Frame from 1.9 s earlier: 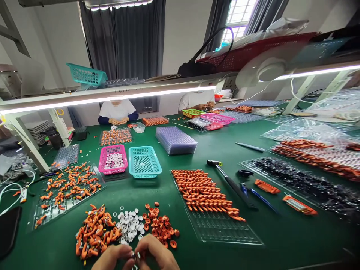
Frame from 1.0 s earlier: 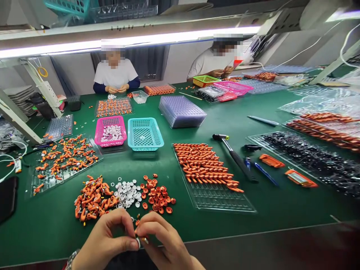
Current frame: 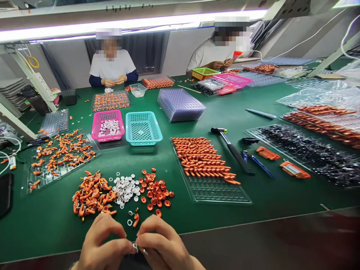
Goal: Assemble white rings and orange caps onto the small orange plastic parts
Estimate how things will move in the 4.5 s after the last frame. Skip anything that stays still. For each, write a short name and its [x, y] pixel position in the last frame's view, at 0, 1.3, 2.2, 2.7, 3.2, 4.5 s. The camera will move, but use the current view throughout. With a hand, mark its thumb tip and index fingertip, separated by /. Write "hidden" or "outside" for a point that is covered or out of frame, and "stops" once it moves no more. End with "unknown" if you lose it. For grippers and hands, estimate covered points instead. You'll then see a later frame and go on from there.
small orange plastic earbud body: [143, 250] [142, 266] [150, 226] [157, 220] [152, 228] [143, 232]
white plastic ring: [135, 247] [139, 262] [141, 228] [146, 218] hidden hidden
white plastic ring insert: hidden hidden hidden [139, 217] [139, 226] [137, 231]
left hand: [127, 242]/[135, 252] [133, 244]/[138, 267] [135, 196]/[140, 201] [140, 221]/[143, 215] [139, 229]/[142, 226] [129, 234]/[130, 229]
right hand: [143, 245]/[132, 248] [146, 259]/outside [145, 226]/[143, 225] [148, 218]/[152, 216] [142, 229]/[144, 219] [140, 235]/[140, 232]

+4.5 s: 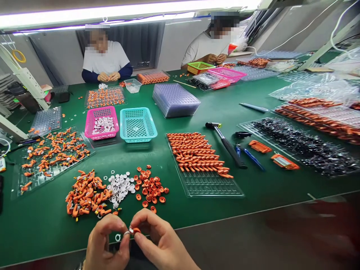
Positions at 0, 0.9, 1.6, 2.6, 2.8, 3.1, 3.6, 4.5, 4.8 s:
small orange plastic earbud body: [137, 231] [142, 232] [164, 212] [153, 224] [153, 225] [152, 225] [151, 224] [153, 227] [152, 230]
white plastic ring insert: [130, 231] [134, 229] [157, 212] [143, 222] [143, 222] [142, 222] [142, 227] [143, 230] [142, 231]
round orange cap: hidden hidden hidden [139, 222] [140, 223] [139, 224] [140, 228] [139, 230] [138, 232]
left hand: [122, 234]/[122, 229] [132, 232]/[134, 229] [137, 196]/[141, 198] [137, 227]/[142, 223] [138, 227]/[142, 223] [136, 228]/[141, 225] [140, 232]/[142, 228] [140, 236]/[138, 232] [140, 235]/[140, 232]
right hand: [134, 235]/[133, 232] [140, 232]/[139, 234] [161, 210]/[159, 216] [145, 223]/[148, 229] [144, 223]/[149, 229] [143, 224]/[148, 230] [143, 222]/[148, 228] [145, 225]/[148, 233] [140, 226]/[148, 233]

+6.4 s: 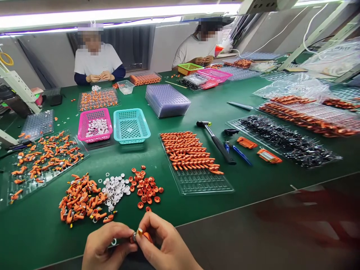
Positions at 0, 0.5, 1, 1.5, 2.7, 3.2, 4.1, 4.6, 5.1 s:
small orange plastic earbud body: [146, 236] [146, 240] [141, 233] [142, 237] [159, 226] [161, 228] [158, 235] [151, 236] [145, 232]
round orange cap: [132, 238] [132, 241] [131, 241] [134, 244] [156, 230] [159, 233] [153, 239] [141, 229] [142, 227]
right hand: [131, 237]/[142, 241] [131, 241]/[142, 244] [130, 240]/[136, 234] [133, 245]/[135, 245] [158, 229]/[158, 225] [160, 232]/[158, 226] [157, 239]/[154, 227] [145, 243]/[151, 222] [150, 233]/[143, 227]

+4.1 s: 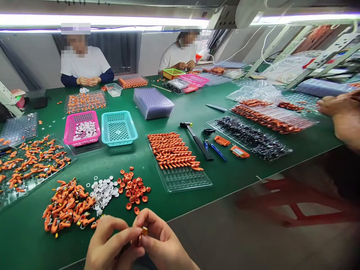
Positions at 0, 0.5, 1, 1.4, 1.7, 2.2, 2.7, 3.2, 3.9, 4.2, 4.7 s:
small orange plastic earbud body: [143, 235] [136, 237] [131, 234] [133, 250] [133, 251] [136, 245] [138, 243] [137, 239] [135, 241] [136, 242] [133, 238]
round orange cap: [139, 240] [127, 231] [129, 229] [132, 233] [132, 233] [133, 233] [135, 233] [136, 235] [134, 237] [135, 240] [130, 239]
left hand: [137, 243]/[140, 231] [127, 232]/[129, 228] [134, 235]/[131, 227] [134, 236]/[133, 235] [132, 236]/[130, 236] [134, 235]/[134, 234] [129, 235]/[136, 236] [123, 240]/[135, 235] [127, 242]/[133, 237] [132, 242]/[138, 233] [128, 237]/[128, 222]
right hand: [142, 239]/[140, 228] [132, 245]/[135, 223] [137, 235]/[129, 228] [139, 239]/[132, 236] [138, 236]/[134, 238] [139, 240]/[135, 239] [139, 233]/[137, 238] [138, 240]/[135, 230] [137, 244]/[134, 234] [136, 246]/[138, 234] [133, 242]/[134, 227]

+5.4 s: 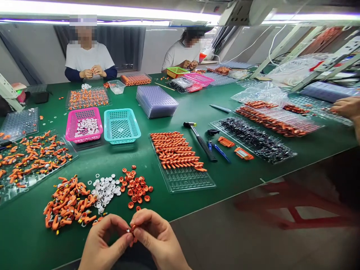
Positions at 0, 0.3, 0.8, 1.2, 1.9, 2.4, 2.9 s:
small orange plastic earbud body: [133, 234] [130, 231] [128, 229] [130, 228] [135, 242] [136, 245] [135, 246]
round orange cap: [130, 238] [128, 232] [127, 233] [134, 234] [136, 245] [137, 248] [136, 248]
left hand: [134, 232]/[129, 234] [126, 230]/[125, 227] [123, 229]/[123, 227] [125, 233]/[128, 233] [131, 234]/[128, 239] [132, 235]/[128, 241] [131, 237]/[133, 226]
right hand: [135, 231]/[136, 226] [136, 235]/[133, 225] [131, 234]/[132, 237] [132, 234]/[133, 233] [136, 234]/[133, 242] [134, 235]/[134, 243] [135, 236]/[127, 247]

